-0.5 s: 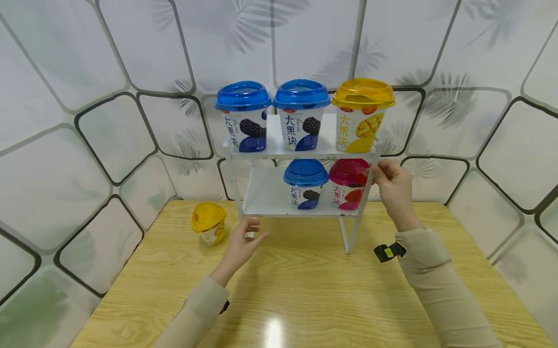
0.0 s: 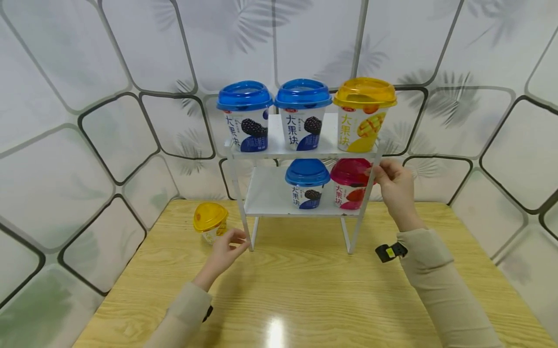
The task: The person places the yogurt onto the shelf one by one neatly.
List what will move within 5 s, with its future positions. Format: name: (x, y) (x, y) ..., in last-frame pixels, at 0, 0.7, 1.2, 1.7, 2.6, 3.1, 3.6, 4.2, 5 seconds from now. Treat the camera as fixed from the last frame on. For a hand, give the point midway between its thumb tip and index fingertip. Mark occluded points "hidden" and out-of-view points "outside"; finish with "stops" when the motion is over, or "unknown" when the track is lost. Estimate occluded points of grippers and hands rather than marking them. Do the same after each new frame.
yellow-lidded yogurt cup: (212, 222) (212, 222) (212, 222) (211, 221) (212, 221) (210, 223) (210, 224) (220, 238) (257, 219)
left hand: (248, 239) (219, 239) (208, 238) (209, 232) (213, 227) (212, 227) (213, 228) (225, 244) (259, 220)

